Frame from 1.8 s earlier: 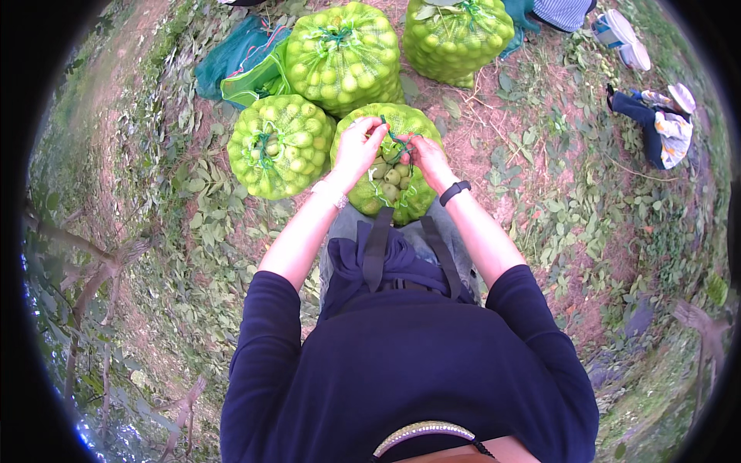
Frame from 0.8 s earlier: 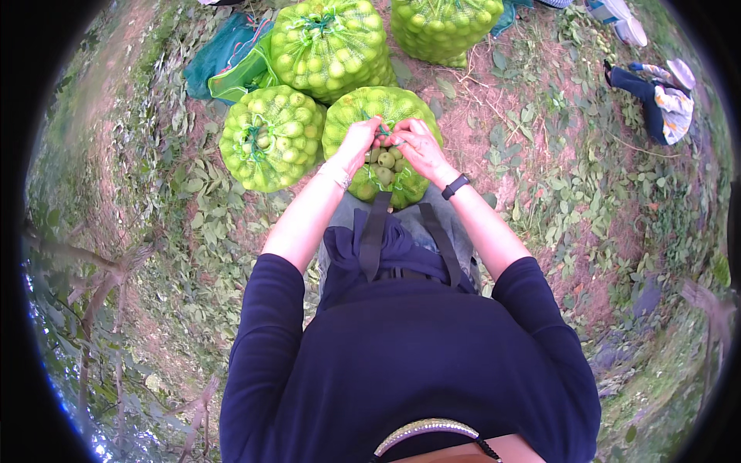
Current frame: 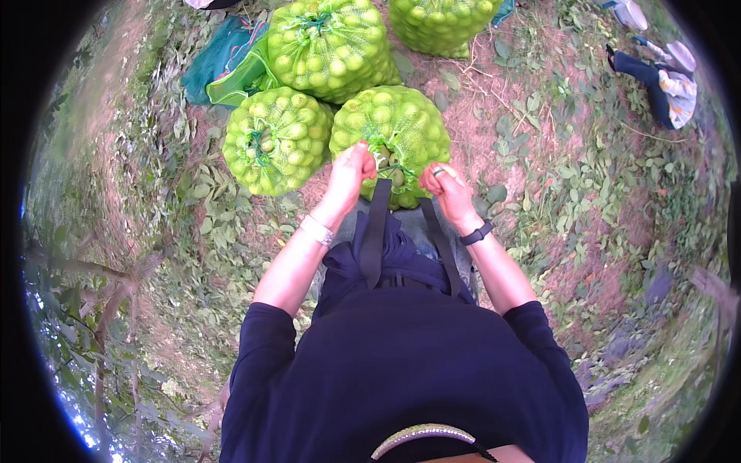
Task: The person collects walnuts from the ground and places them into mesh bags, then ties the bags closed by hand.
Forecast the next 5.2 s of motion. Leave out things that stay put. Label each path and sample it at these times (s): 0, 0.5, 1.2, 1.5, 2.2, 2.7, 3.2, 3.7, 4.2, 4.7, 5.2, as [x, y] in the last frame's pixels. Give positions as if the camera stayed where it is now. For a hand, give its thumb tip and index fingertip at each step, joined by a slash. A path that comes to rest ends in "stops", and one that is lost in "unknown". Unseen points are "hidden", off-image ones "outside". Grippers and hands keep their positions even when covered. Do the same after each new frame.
left hand: [358, 139]/[359, 160] [315, 137]/[321, 140] [382, 188]/[381, 174] [382, 196]/[384, 191] [380, 165]/[368, 169] [374, 168]/[363, 172] [361, 169]/[352, 166] [371, 163]/[369, 163] [371, 154]/[366, 154] [387, 150]/[386, 123] [379, 165]/[373, 167]
right hand: [438, 164]/[443, 183] [457, 166]/[458, 171] [412, 186]/[406, 174] [395, 189]/[389, 180] [405, 165]/[411, 168] [422, 168]/[433, 171] [429, 157]/[426, 159] [376, 150]/[364, 130] [394, 152]/[390, 155] stops

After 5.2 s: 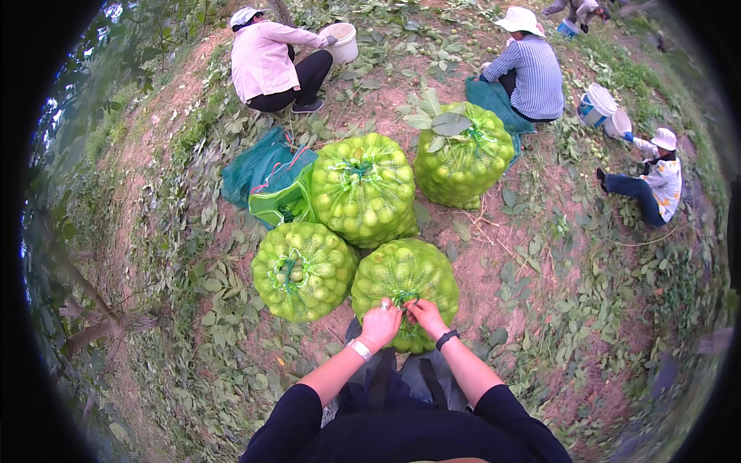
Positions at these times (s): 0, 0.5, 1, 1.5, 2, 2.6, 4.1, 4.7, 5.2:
empty lime-green mesh bag: [284, 201] [284, 201] [284, 201] [284, 201] [284, 201] [284, 201] [284, 201] [296, 182] [304, 178]
left hand: [397, 313]/[392, 314] [405, 310]/[405, 307] [403, 305]/[399, 306] [399, 297]/[398, 299] [370, 290]/[368, 288] [278, 342]/[278, 341] [181, 242]/[185, 241] [165, 270]/[168, 271] [159, 254]/[162, 255]
right hand: [409, 305]/[405, 307] [408, 312]/[409, 309] [408, 307]/[415, 307] [409, 314]/[416, 316] [458, 341]/[458, 342] [421, 382]/[418, 383] [276, 275]/[278, 277] [292, 187]/[302, 201] [299, 199]/[306, 210]

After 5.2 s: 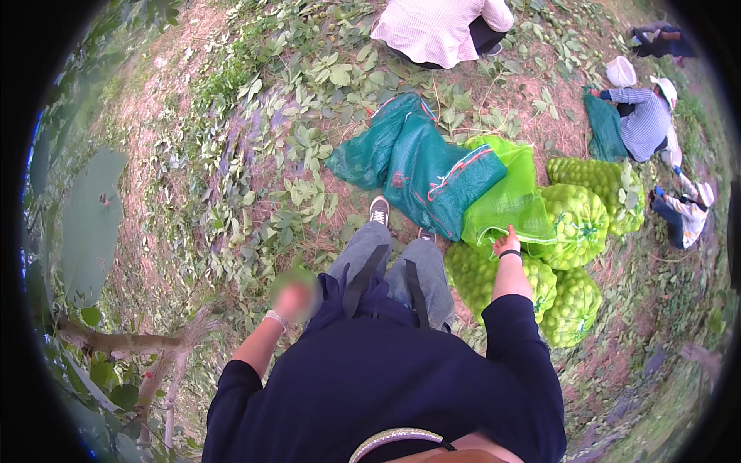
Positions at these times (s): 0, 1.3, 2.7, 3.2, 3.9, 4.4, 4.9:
empty lime-green mesh bag: [507, 197] [510, 192] [497, 192] [507, 195] [563, 255] [561, 247] [550, 242]
left hand: [305, 293]/[307, 291] [296, 284]/[297, 281] [435, 205]/[433, 198] [476, 244]/[469, 236] [601, 236]/[605, 247] [612, 249]/[614, 262] [585, 238]/[589, 250]
right hand: [507, 224]/[503, 229] [517, 227]/[516, 225] [462, 230]/[463, 233] [464, 260]/[467, 256] [538, 248]/[529, 240] [517, 241]/[515, 238] [522, 226]/[522, 224]

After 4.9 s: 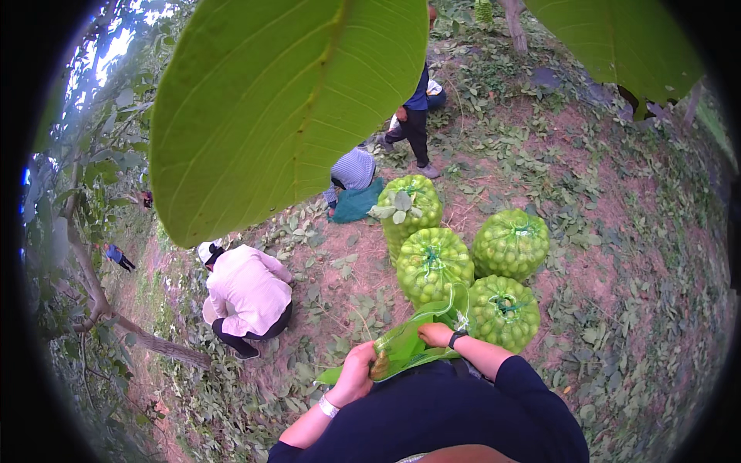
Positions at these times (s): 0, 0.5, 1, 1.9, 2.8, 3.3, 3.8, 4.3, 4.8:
empty lime-green mesh bag: [411, 341] [402, 352] [380, 348] [385, 353] [432, 369] [480, 379] [433, 352] [433, 329] [489, 373]
empty lime-green mesh bag: hidden hidden [431, 337] [539, 305] [570, 413] [582, 432] [563, 413] [559, 382] [580, 369]
left hand: [377, 356]/[384, 352] [372, 361]/[378, 358] [354, 353]/[356, 350] [388, 358]/[394, 360] [451, 417]/[452, 424] [494, 406]/[499, 412] [375, 336]/[380, 333] [390, 294]/[394, 295] [483, 334]/[486, 318]
right hand: [420, 337]/[421, 335] [426, 341]/[426, 342] [447, 305]/[443, 307] [690, 305]/[689, 301] unknown

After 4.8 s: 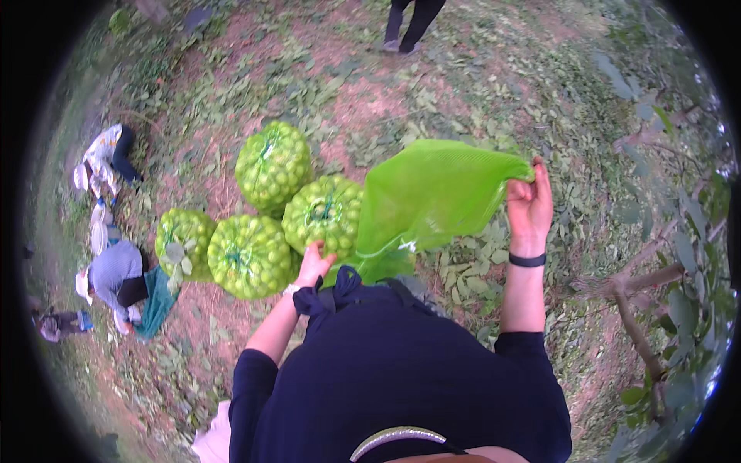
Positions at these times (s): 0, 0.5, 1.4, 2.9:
empty lime-green mesh bag: [376, 266] [398, 264] stops
empty lime-green mesh bag: [431, 194] [454, 185] [255, 223] [301, 123]
left hand: [333, 255]/[319, 242] [374, 233]/[373, 228] [246, 281]/[259, 285] [352, 126]/[351, 131]
right hand: [542, 169]/[538, 160] [583, 220]/[577, 219] [408, 287]/[404, 284] [488, 185]/[485, 188]

